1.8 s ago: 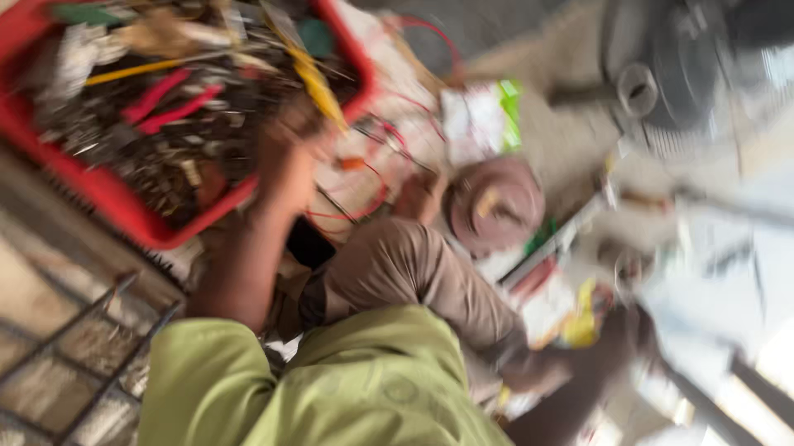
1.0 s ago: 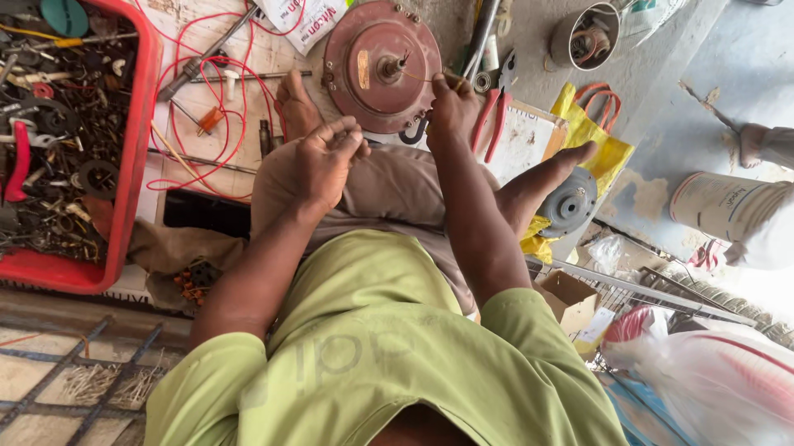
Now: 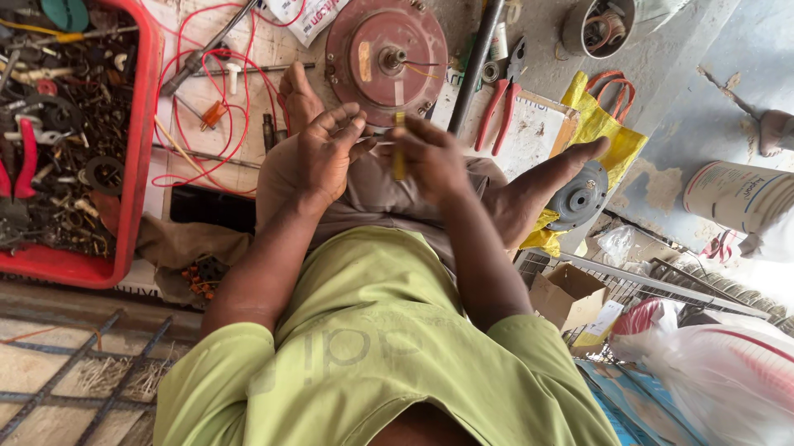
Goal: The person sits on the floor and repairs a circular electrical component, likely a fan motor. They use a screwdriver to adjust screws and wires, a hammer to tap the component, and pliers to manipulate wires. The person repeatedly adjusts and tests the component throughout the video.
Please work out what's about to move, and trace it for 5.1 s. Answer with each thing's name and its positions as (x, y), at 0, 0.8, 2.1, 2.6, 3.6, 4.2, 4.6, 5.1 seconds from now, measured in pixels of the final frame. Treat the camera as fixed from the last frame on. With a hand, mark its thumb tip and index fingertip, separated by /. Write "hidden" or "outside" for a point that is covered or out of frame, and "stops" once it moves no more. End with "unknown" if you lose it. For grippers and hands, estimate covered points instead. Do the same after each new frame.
round maroon fan motor: (386, 58) (386, 58) (388, 51) (400, 58) (403, 51) (389, 63) (394, 54) (384, 55)
small yellow screwdriver: (399, 134) (391, 115) (401, 121) hidden hidden hidden hidden hidden
red-handled pliers: (505, 94) (505, 94) (505, 94) (505, 94) (548, 84) (570, 82) (572, 49) (605, 60)
left hand: (357, 123)/(356, 109) (340, 118)/(337, 103) (447, 63)/(438, 78) (448, 81)/(421, 102) (427, 122)/(408, 120) (425, 125)/(408, 127) (422, 120)/(403, 119) (418, 113)/(403, 118)
right hand: (408, 127)/(401, 119) (392, 102)/(388, 98) (477, 69)/(476, 63) (416, 22)/(425, 43) (521, 108)/(530, 109) (537, 119)/(539, 120) (564, 120)/(589, 78) (555, 102)/(551, 109)

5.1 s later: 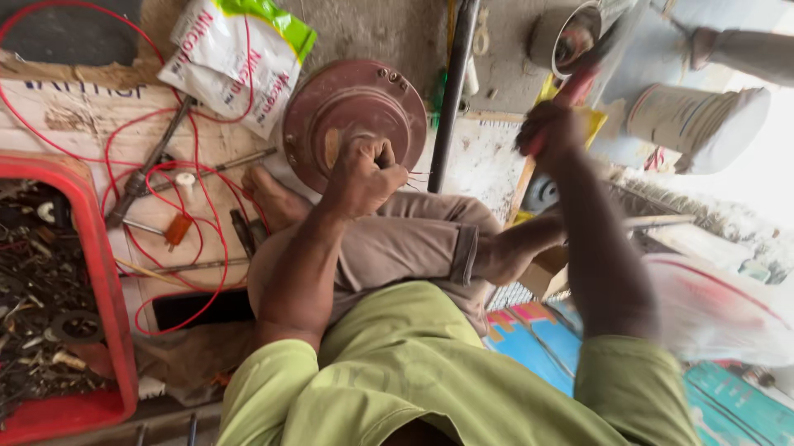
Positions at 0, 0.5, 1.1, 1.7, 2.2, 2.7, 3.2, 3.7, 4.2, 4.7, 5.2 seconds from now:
round maroon fan motor: (355, 125) (354, 113) (356, 118) (371, 127) (327, 106) (344, 120) (346, 115) (346, 118) (344, 121) (342, 110) (344, 107)
small yellow screwdriver: hidden (383, 196) (401, 189) (379, 216) (353, 185) (353, 183) (354, 182) (346, 195) (336, 211) (342, 205) (356, 193)
red-handled pliers: (576, 84) (475, 126) (468, 124) (468, 124) (468, 124) (468, 124) (468, 124) (462, 120) (476, 148) (439, 133) (506, 129)
left hand: (398, 169)/(383, 177) (405, 137)/(380, 155) (397, 144)/(372, 149) (406, 173)/(384, 173) (368, 126)/(337, 127) (391, 152)/(375, 154) (384, 114)/(375, 124) (407, 130)/(396, 144) (389, 155)/(360, 168) (382, 151)/(358, 160) (380, 131)/(358, 141)
right hand: (522, 106)/(519, 114) (452, 153)/(464, 145) (411, 82)/(408, 76) (380, 62)/(389, 76) (388, 87)/(389, 76) (442, 153)/(472, 136) (381, 194)/(371, 169) (438, 135)/(477, 115) (472, 158)/(459, 150) (455, 152)/(449, 149) (471, 146)/(473, 135)

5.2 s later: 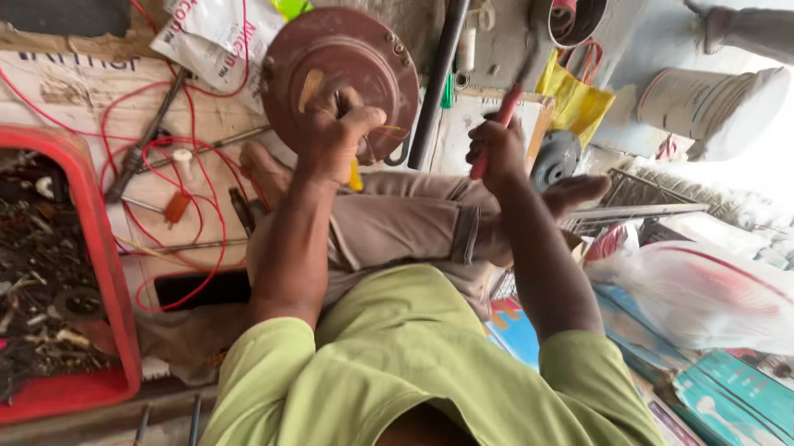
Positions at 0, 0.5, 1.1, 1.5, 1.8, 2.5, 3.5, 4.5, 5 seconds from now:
round maroon fan motor: (340, 85) (346, 86) (363, 107) (341, 106) (324, 94) (333, 80) (337, 86) (349, 78) (354, 86)
small yellow screwdriver: (354, 173) (373, 147) (388, 180) (365, 168) (351, 133) (371, 68) (343, 62) (331, 78) (333, 87)
red-handled pliers: (507, 109) (468, 117) (476, 114) (476, 114) (476, 114) (476, 114) (466, 121) (437, 110) (466, 118)
left hand: (377, 110)/(355, 120) (347, 90)/(328, 113) (396, 126)/(372, 133) (369, 113)/(344, 113) (315, 66)/(303, 95) (332, 82)/(340, 67) (371, 94)/(358, 95) (374, 124)/(341, 118) (386, 128)/(348, 131)
right hand: (472, 129)/(475, 117) (446, 95)/(448, 95) (406, 57)/(410, 48) (411, 87)/(395, 95) (386, 132)/(372, 143) (399, 58)/(405, 32) (443, 120)/(472, 120) (445, 154)/(445, 126) (479, 102)/(509, 90)

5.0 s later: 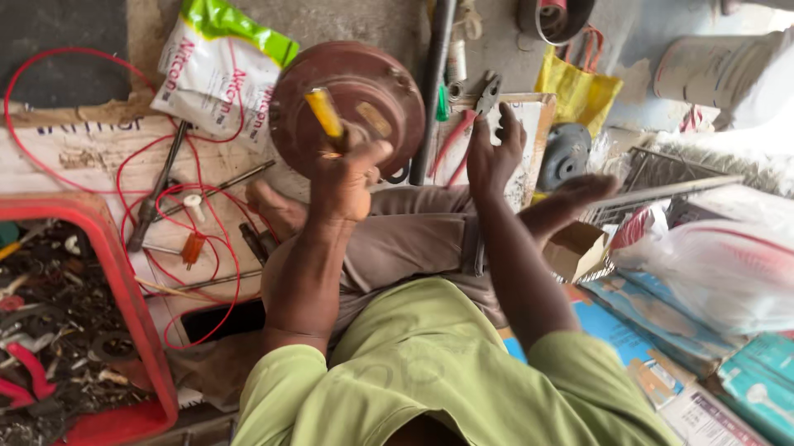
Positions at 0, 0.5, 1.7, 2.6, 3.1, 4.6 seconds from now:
round maroon fan motor: (347, 113) (358, 120) (359, 107) (326, 106) (348, 133) (320, 123)
small yellow screwdriver: (326, 116) (354, 139) (361, 130) (278, 123) (349, 138) (299, 88)
red-handled pliers: (469, 124) (469, 124) (469, 125) (510, 118) (466, 124) (466, 124)
left hand: (383, 149)/(346, 157) (400, 178)/(361, 179) (394, 168)/(364, 165) (340, 140)/(309, 150) (371, 181)/(338, 175) (311, 113)/(297, 84)
right hand: (477, 106)/(507, 90) (392, 111)/(374, 60) (445, 135)/(482, 134) (468, 130)/(469, 130) (350, 82)/(365, 35) (260, 96)/(259, 67)

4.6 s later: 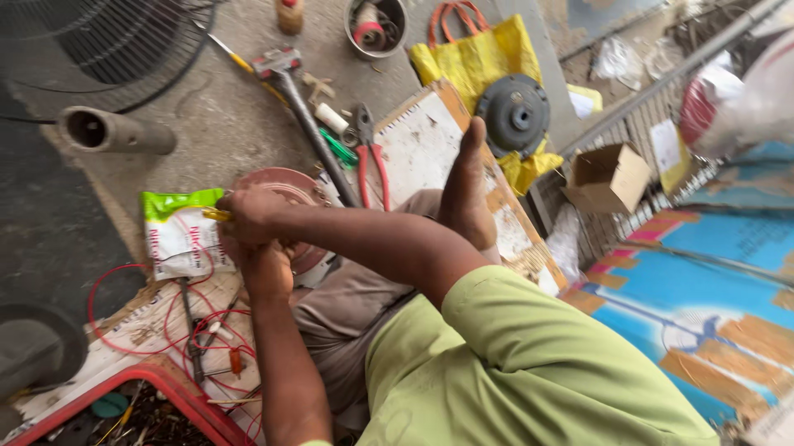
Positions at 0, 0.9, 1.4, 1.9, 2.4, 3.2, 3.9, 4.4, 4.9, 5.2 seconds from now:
round maroon fan motor: (280, 221) (268, 225) (264, 227) (262, 226) (262, 222) (277, 218) stops
small yellow screwdriver: (218, 214) (368, 133) (391, 111) (382, 138) (390, 146) stops
dark-handled hammer: (308, 124) (308, 124) (308, 124) (308, 124) (308, 124) (308, 124) (314, 133) (343, 89) (356, 78) (355, 86)
left hand: (265, 219)/(251, 205) (283, 223)/(200, 246) (274, 218)/(207, 233) (269, 239)/(212, 245) (255, 245)/(233, 248) (270, 249)/(252, 250) (265, 249)/(247, 245) (264, 242)/(245, 240) (265, 248)/(249, 245) (262, 247)/(250, 245)
right hand: (217, 232)/(214, 213) (359, 117)/(374, 107) (378, 124)/(386, 127) (372, 163)/(385, 148) (355, 209)/(365, 193) (364, 167)/(369, 156) (321, 186)/(332, 177) (374, 124)/(375, 121) (350, 121)/(347, 106) (342, 152)/(340, 135)

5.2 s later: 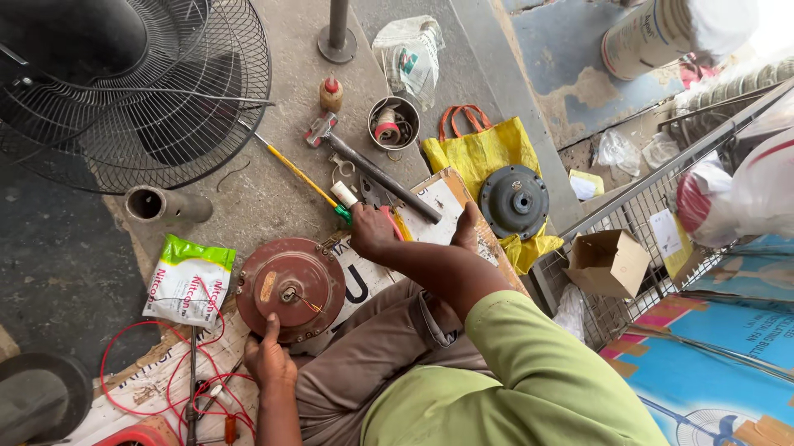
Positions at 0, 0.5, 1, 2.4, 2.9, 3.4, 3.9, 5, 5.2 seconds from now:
round maroon fan motor: (290, 290) (288, 283) (289, 276) (294, 283) (292, 285) (292, 284) (305, 270) (312, 274) (313, 273)
long green-handled screwdriver: (340, 209) (377, 168) (517, 130) (404, 173) (424, 164) (421, 167) (358, 197) (370, 215) (365, 219)
left hand: (273, 312)/(261, 309) (276, 294)/(256, 317) (280, 284)/(250, 292) (261, 296)/(242, 294) (257, 297)/(246, 291) (250, 299)/(247, 324) (262, 300)/(265, 301) (261, 301)/(271, 305) (261, 299)/(272, 303)
right hand: (356, 227)/(356, 212) (386, 174)/(382, 157) (526, 88)/(593, 11) (402, 166)/(422, 93) (412, 159)/(434, 88) (414, 168)/(432, 92) (426, 145)/(443, 113) (396, 195)/(402, 150) (389, 194)/(395, 154)

